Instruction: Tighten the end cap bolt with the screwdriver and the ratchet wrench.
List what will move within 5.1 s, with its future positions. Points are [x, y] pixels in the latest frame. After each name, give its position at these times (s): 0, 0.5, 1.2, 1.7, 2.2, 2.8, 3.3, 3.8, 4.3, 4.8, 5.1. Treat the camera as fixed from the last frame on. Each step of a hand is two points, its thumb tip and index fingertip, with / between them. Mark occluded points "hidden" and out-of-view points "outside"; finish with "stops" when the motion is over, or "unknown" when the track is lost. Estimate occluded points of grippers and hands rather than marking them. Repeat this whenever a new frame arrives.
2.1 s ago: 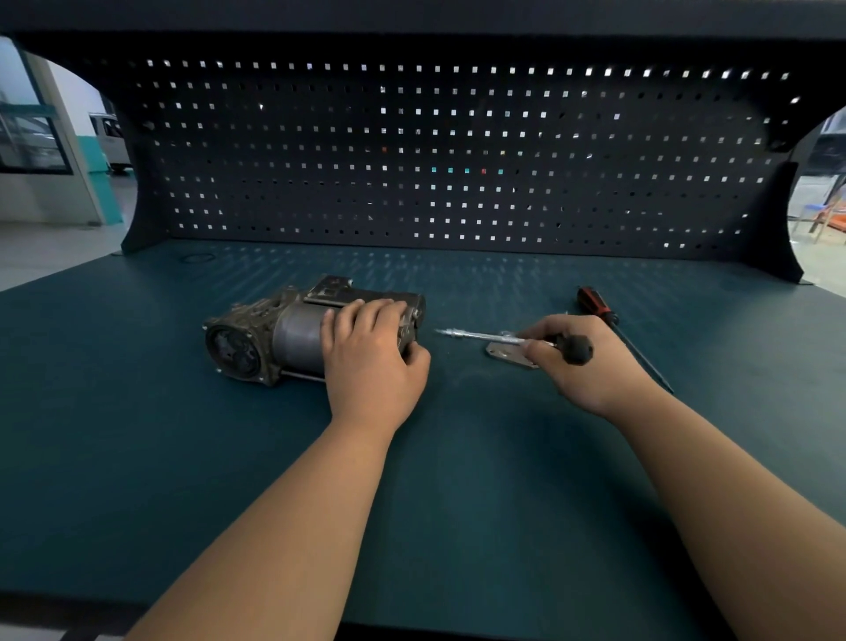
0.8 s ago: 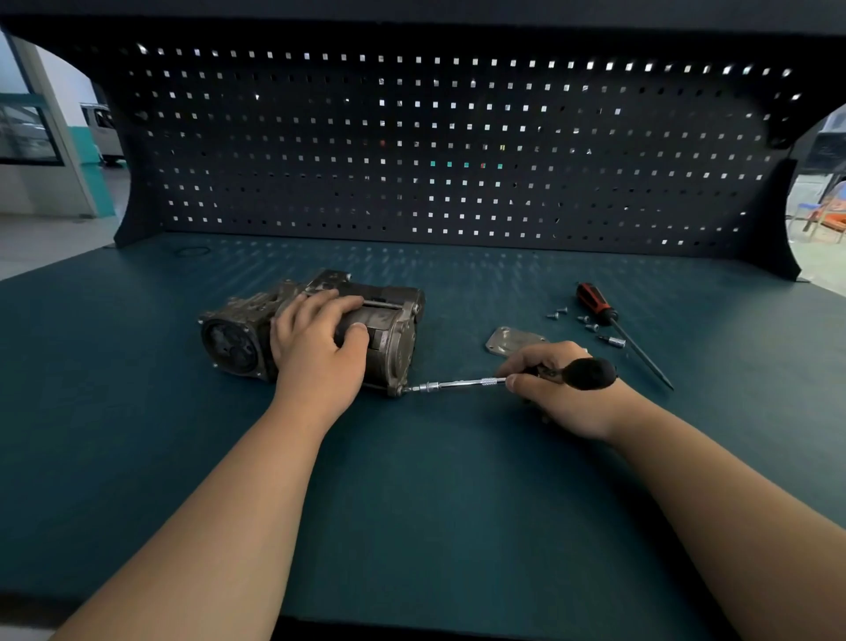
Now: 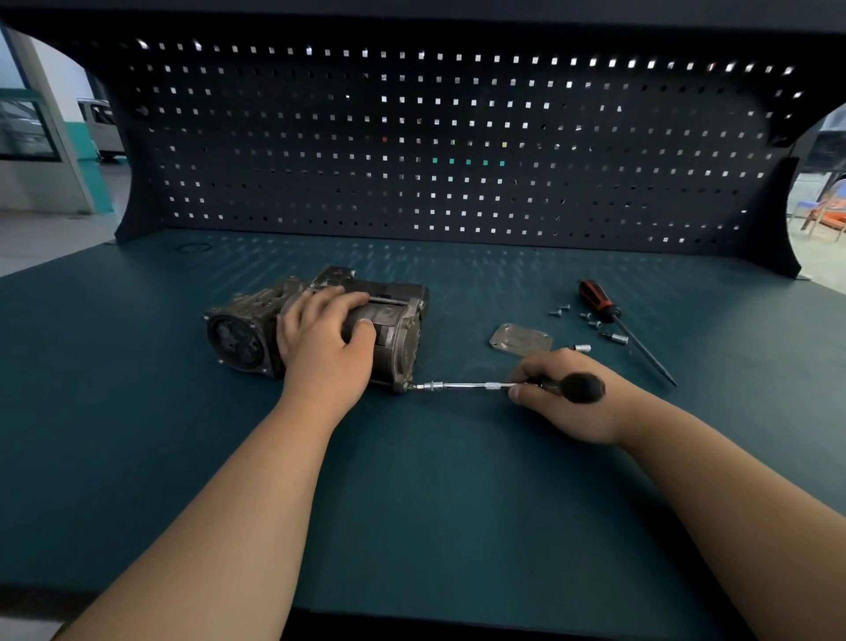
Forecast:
black-handled ratchet wrench with extension: [533, 385] [534, 422] [529, 403] [531, 399] [552, 372] [555, 340] [538, 347] [534, 342] [544, 327] [539, 349] [536, 350]
left hand: [358, 313]/[363, 291] [358, 314]/[364, 291] [359, 313]/[364, 289] [361, 314]/[364, 289] [420, 348]/[382, 290] [431, 337]/[407, 287] [425, 326]/[409, 290] [420, 330]/[408, 291] [418, 333]/[408, 292] [416, 337]/[408, 293] [413, 339]/[407, 295]
right hand: [507, 387]/[508, 396] [496, 413]/[509, 400] [503, 399]/[526, 406] [501, 396]/[527, 408] [529, 367]/[536, 385] [514, 340]/[511, 352] [509, 341]/[508, 352] [505, 330]/[504, 337] [502, 313]/[509, 345] [513, 332]/[508, 327] [512, 342]/[501, 333]

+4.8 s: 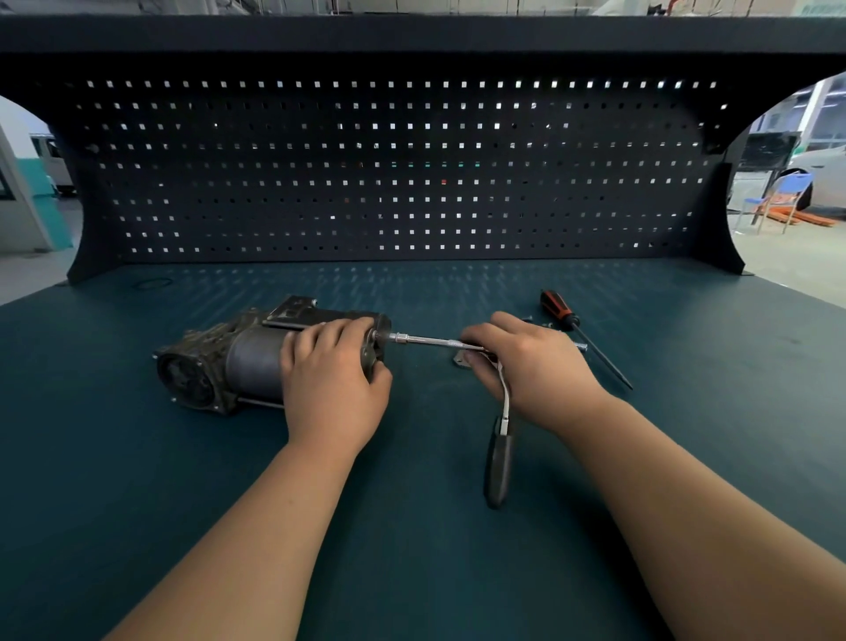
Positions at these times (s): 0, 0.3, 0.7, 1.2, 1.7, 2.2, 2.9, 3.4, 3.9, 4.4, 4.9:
black-handled ratchet wrench with extension: [496, 365] [493, 365] [494, 353] [493, 352] [495, 361] [484, 342] [495, 355] [493, 349] [492, 348] [495, 350] [488, 342]
right hand: [470, 351]/[465, 345] [470, 359]/[459, 352] [465, 358]/[462, 357] [453, 362]/[455, 366] [465, 354]/[462, 340] [445, 340]/[457, 356] [470, 348]/[463, 335] [455, 356]/[462, 355] [451, 353]/[467, 357] [467, 339]/[468, 352] [462, 330]/[472, 352]

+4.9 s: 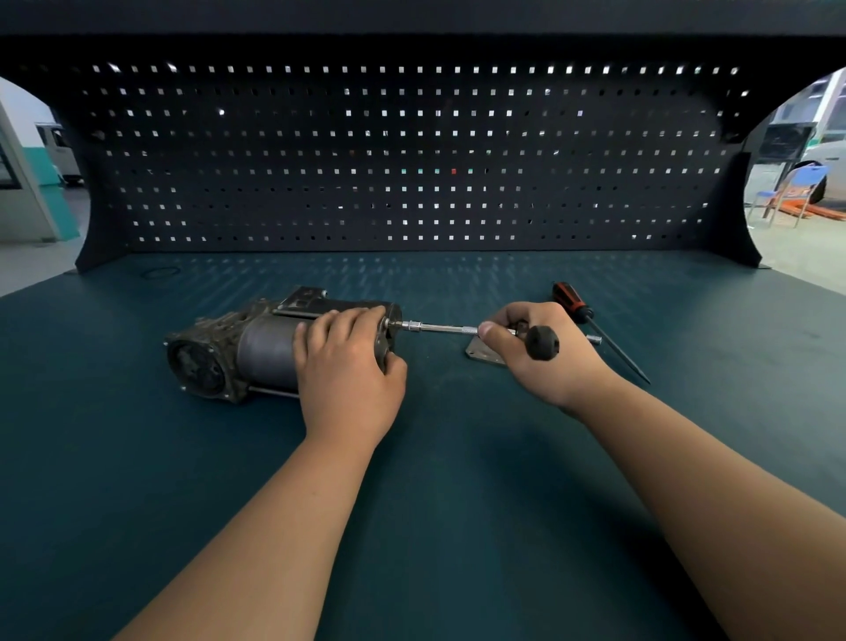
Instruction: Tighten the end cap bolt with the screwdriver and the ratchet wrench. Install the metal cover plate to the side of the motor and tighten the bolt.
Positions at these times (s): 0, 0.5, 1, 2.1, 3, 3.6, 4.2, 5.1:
gray metal motor: [280, 346] [282, 349] [336, 354] [362, 342] [363, 342] [363, 342] [364, 342] [383, 327]
black-handled ratchet wrench with extension: [508, 333] [644, 316] [555, 353] [573, 406] stops
square metal cover plate: [480, 350] [480, 350] [480, 350] [480, 350] [480, 350] [456, 305] [453, 264] [294, 389]
bunch of small screws: hidden [546, 314] [546, 314] hidden [566, 277] hidden hidden hidden
left hand: [386, 352]/[377, 308] [379, 343]/[346, 296] [457, 383]/[418, 308] [476, 349]/[449, 291] [477, 347]/[449, 288] [478, 350]/[449, 288] [479, 362]/[443, 287] [331, 359]/[367, 339]
right hand: [477, 321]/[488, 343] [607, 312]/[614, 320] [541, 324]/[539, 368] [531, 324]/[544, 307] [569, 275]/[573, 272] [479, 345]/[522, 344] [507, 295]/[528, 299] [402, 350]/[441, 374]

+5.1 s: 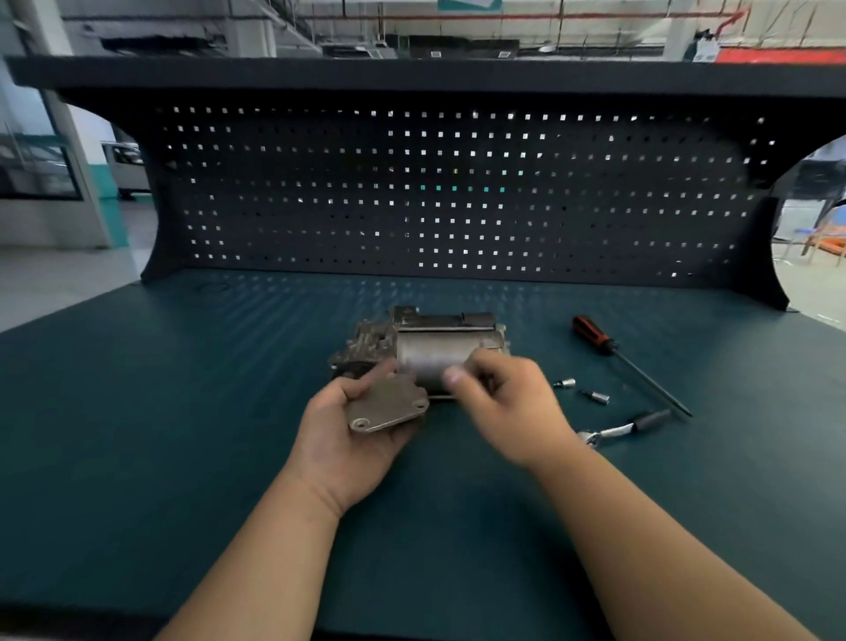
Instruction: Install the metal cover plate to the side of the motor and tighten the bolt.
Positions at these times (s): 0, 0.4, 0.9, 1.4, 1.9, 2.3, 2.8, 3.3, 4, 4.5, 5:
gray metal motor: [420, 350] [420, 350] [428, 351] [467, 355] stops
square metal cover plate: [389, 403] [413, 433] [433, 390] [418, 395] [436, 393] [432, 394] stops
left hand: [376, 378]/[406, 362] [407, 381]/[427, 384] [340, 343]/[361, 353] [425, 401]/[403, 375] [432, 398]/[403, 378] stops
right hand: [439, 374]/[472, 398] [425, 411]/[443, 433] [456, 374]/[469, 397] [440, 385]/[459, 389] [491, 378]/[479, 376] [470, 371]/[477, 383] [463, 374]/[461, 377] [461, 374]/[460, 379] [461, 372]/[460, 377] [457, 368]/[465, 377] [451, 361]/[471, 380]

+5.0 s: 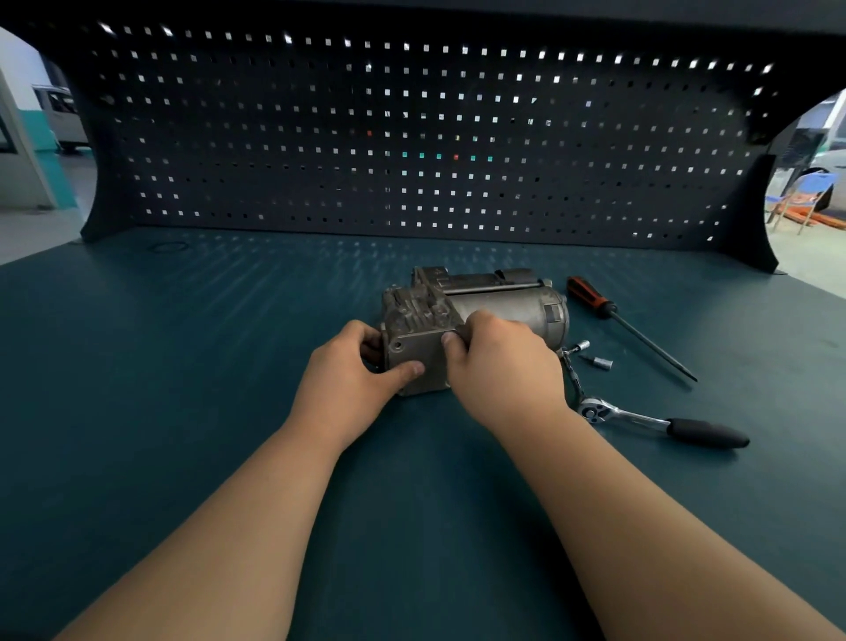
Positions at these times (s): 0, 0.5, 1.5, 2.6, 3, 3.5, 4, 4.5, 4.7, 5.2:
square metal cover plate: [423, 362] [432, 367] [437, 369] [454, 388] stops
small silver screw: [451, 337] [459, 341] [469, 348] stops
left hand: [424, 366]/[390, 350] [424, 376]/[397, 359] [430, 378]/[394, 364] [444, 398]/[410, 381] [440, 394]/[410, 380] [436, 389]/[409, 380] [438, 404]/[411, 380] stops
right hand: [448, 325]/[470, 346] [457, 334]/[482, 370] [449, 373]/[455, 403] [433, 378]/[432, 382] [437, 382]/[442, 386] [430, 379]/[438, 382] [425, 372]/[441, 377] [441, 357]/[450, 380] [427, 366]/[446, 384] [433, 359]/[448, 410]

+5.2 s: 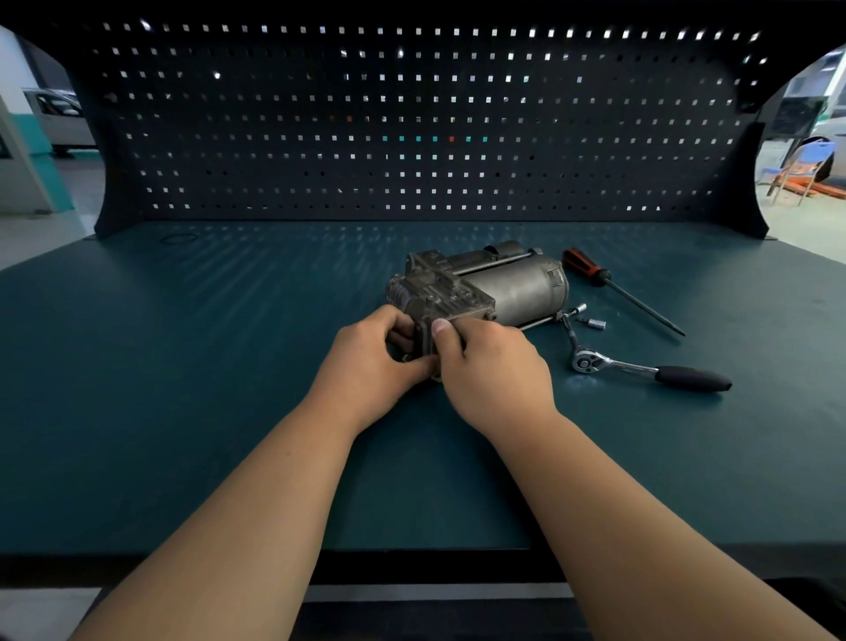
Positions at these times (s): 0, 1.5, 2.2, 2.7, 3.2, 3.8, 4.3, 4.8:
small silver screw: hidden hidden hidden [487, 338] [469, 355] stops
left hand: [441, 360]/[420, 341] [442, 358]/[420, 340] [430, 353]/[396, 355] [426, 339]/[398, 307] [424, 340]/[407, 320] stops
right hand: [439, 319]/[455, 362] [446, 305]/[458, 354] [501, 327]/[498, 348] [491, 333]/[499, 361] [470, 353]/[479, 352] [461, 353]/[472, 349] stops

